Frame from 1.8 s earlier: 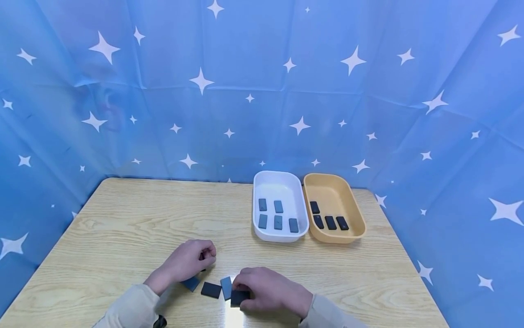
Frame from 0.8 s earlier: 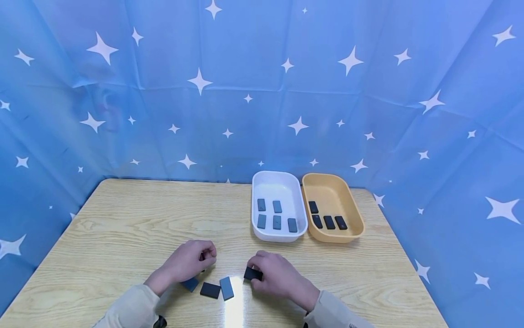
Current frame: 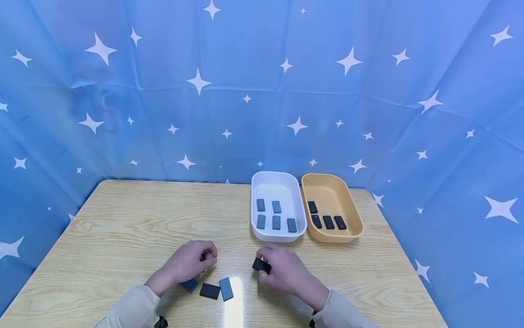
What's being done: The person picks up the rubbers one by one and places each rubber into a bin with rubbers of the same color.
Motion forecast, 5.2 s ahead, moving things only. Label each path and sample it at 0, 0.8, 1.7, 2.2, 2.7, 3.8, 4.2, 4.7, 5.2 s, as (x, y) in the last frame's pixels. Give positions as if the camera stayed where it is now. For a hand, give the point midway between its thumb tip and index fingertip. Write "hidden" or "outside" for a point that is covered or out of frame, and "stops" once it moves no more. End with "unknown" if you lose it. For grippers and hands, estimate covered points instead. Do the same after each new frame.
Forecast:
black rectangular rubber: (261, 266) (279, 250) (303, 227) (314, 214) (324, 204) stops
right hand: (266, 268) (284, 252) (308, 229) (319, 215) (330, 205) (332, 209) (333, 206) (324, 202) (300, 215)

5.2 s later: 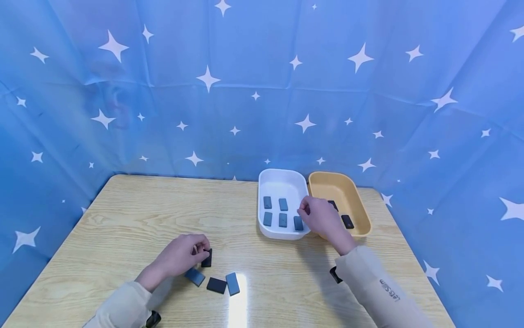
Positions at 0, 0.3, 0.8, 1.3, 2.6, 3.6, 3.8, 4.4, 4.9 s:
blue-gray rectangular rubber: (232, 283) (232, 283) (232, 283) (232, 283) (233, 286) (238, 282) (239, 281) (246, 262) (257, 244)
left hand: (214, 253) (210, 255) (212, 259) (224, 266) (242, 291) (246, 285) (248, 284) (258, 265) (269, 249)
right hand: (307, 213) (296, 223) (279, 247) (271, 262) (280, 265) (283, 266) (284, 266) (289, 266) (292, 266)

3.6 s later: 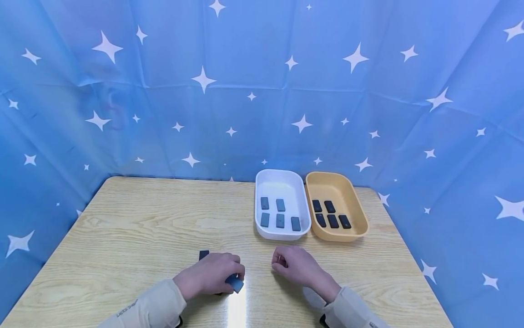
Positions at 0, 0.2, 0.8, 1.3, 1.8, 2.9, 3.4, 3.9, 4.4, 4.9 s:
blue-gray rectangular rubber: (235, 283) (236, 282) (243, 263) (254, 246) (272, 232) (288, 206) (293, 204) stops
left hand: (243, 287) (245, 286) (255, 266) (266, 250) (284, 234) (297, 207) (301, 211) (301, 208) (299, 205) (298, 203)
right hand: (280, 267) (281, 267) (286, 267) (289, 267) (292, 267) (304, 270) (309, 271) (310, 271) (308, 270) (302, 269)

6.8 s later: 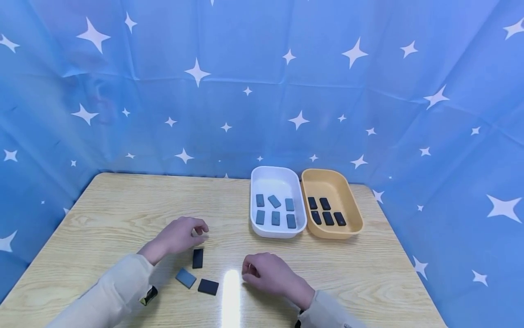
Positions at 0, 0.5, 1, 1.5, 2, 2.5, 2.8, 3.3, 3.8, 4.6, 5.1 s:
black rectangular rubber: (208, 287) (208, 287) (208, 287) (208, 286) (212, 284) (222, 275) (231, 268) (253, 256) (281, 238) (315, 220) (339, 206)
right hand: (250, 277) (228, 284) (217, 287) (214, 288) (219, 286) (229, 278) (238, 271) (258, 259) (287, 242) (321, 220) (346, 207)

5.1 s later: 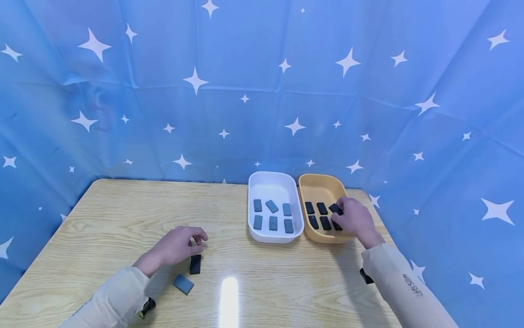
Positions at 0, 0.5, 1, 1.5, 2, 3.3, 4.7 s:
left hand: (211, 245) (210, 245) (208, 246) (207, 247) (208, 245) (207, 243) (199, 254)
right hand: (342, 211) (345, 205) (341, 205) (340, 206) (341, 207) (329, 205) (251, 255)

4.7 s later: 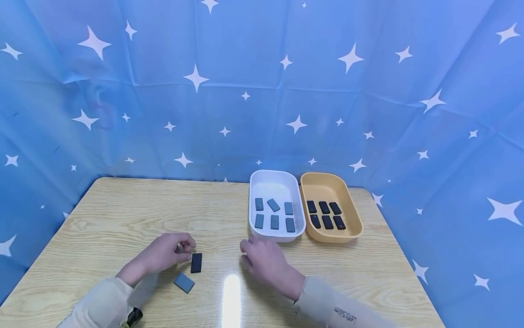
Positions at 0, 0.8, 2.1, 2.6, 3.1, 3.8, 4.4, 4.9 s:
black rectangular rubber: (196, 262) (196, 262) (196, 260) (202, 254) (211, 250) (228, 247) (252, 248) (277, 241)
left hand: (199, 253) (191, 252) (183, 254) (185, 253) (188, 254) (196, 252) (202, 248) (205, 246)
right hand: (252, 254) (212, 262) (202, 265) (209, 259) (217, 253) (234, 249) (257, 250) (281, 243)

